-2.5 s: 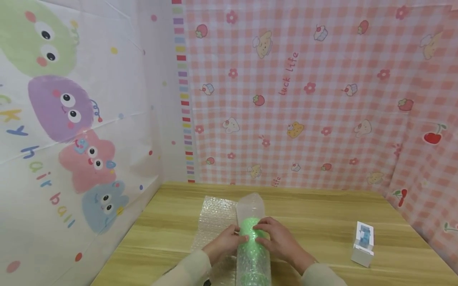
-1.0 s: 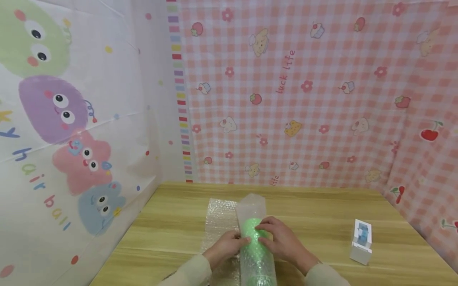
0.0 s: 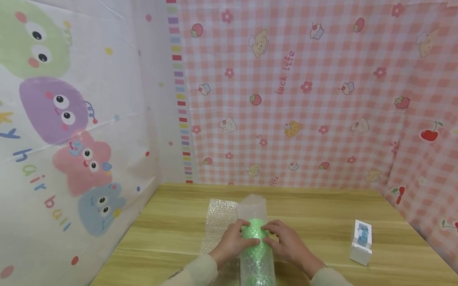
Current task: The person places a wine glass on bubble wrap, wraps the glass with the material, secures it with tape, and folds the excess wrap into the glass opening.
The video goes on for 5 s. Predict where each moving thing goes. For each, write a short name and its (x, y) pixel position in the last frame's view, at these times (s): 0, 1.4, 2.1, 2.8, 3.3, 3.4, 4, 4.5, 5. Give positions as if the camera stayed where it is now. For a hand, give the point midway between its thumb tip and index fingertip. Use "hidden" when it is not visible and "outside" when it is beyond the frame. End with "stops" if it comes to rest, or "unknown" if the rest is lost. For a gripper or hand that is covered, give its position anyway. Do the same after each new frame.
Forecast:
left hand: (252, 227) (248, 227) (242, 228) (243, 230) (242, 231) (242, 231) (243, 226) (242, 227) (239, 226)

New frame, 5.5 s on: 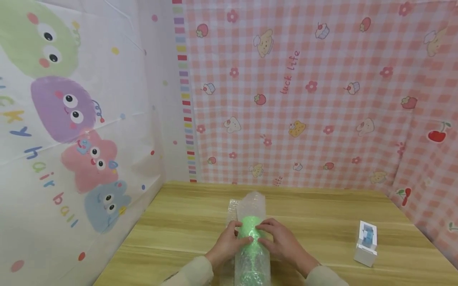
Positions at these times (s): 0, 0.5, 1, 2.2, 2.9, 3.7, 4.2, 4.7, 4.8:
green wine glass: (252, 250) (251, 249) (251, 248) (254, 249) (254, 248) (256, 248) (258, 248) (263, 248) (263, 248)
clear bubble wrap sheet: (249, 239) (249, 239) (250, 238) (254, 238) (254, 237) (256, 237) (257, 239) (261, 238) (262, 238)
left hand: (246, 227) (244, 226) (245, 226) (234, 230) (232, 237) (241, 236) (240, 233) (246, 227) (247, 226)
right hand: (254, 229) (253, 226) (252, 229) (250, 230) (250, 230) (251, 229) (256, 229) (264, 227) (263, 227)

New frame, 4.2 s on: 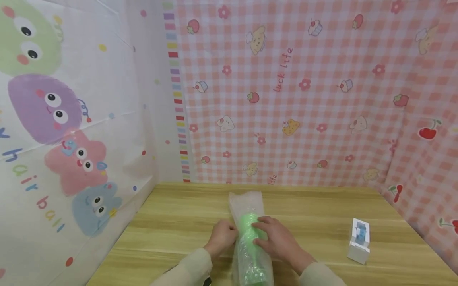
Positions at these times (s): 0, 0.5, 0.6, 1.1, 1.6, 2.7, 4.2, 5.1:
green wine glass: (252, 249) (257, 248) (257, 249) (260, 249) (262, 249) (268, 249) stops
clear bubble wrap sheet: (250, 239) (254, 238) (256, 238) (259, 238) (260, 239) (266, 238) stops
left hand: (234, 234) (239, 227) (240, 226) (247, 225) (248, 226) (261, 225) (267, 225) (267, 225)
right hand: (250, 229) (258, 227) (257, 227) (259, 231) (261, 231) (267, 222) (266, 199) (260, 188)

